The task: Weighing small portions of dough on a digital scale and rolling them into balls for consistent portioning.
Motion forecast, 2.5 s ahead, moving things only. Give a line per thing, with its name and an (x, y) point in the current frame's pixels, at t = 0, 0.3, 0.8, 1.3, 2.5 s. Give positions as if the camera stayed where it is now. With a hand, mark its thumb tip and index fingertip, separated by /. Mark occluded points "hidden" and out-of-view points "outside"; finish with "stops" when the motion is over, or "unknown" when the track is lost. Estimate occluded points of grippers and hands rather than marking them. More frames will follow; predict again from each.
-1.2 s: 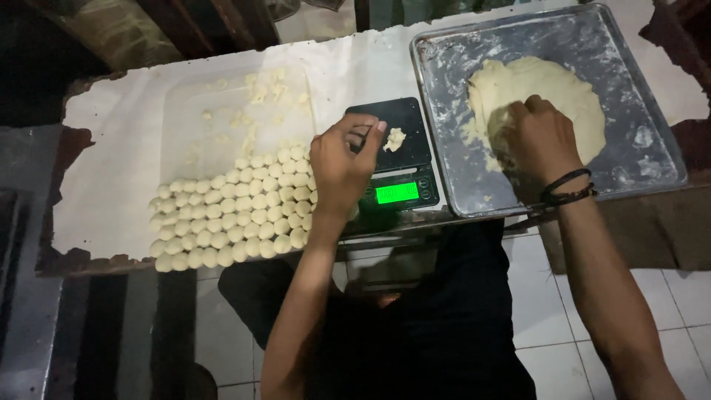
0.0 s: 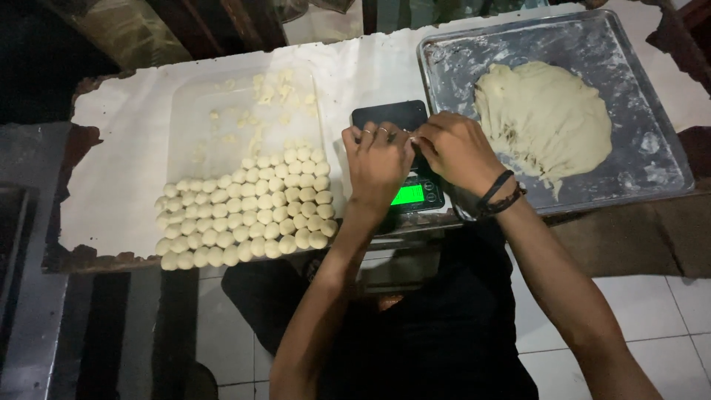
tiny pinch of dough: hidden (425, 136) (476, 126) (544, 99) hidden
left hand: (409, 141)/(405, 141) (402, 142)/(400, 140) (405, 142)/(397, 138) (393, 117)/(393, 123) (389, 110)/(383, 110)
right hand: (421, 140)/(422, 142) (430, 135)/(425, 137) (470, 124)/(473, 128) (538, 98)/(541, 96) (553, 105)/(554, 96)

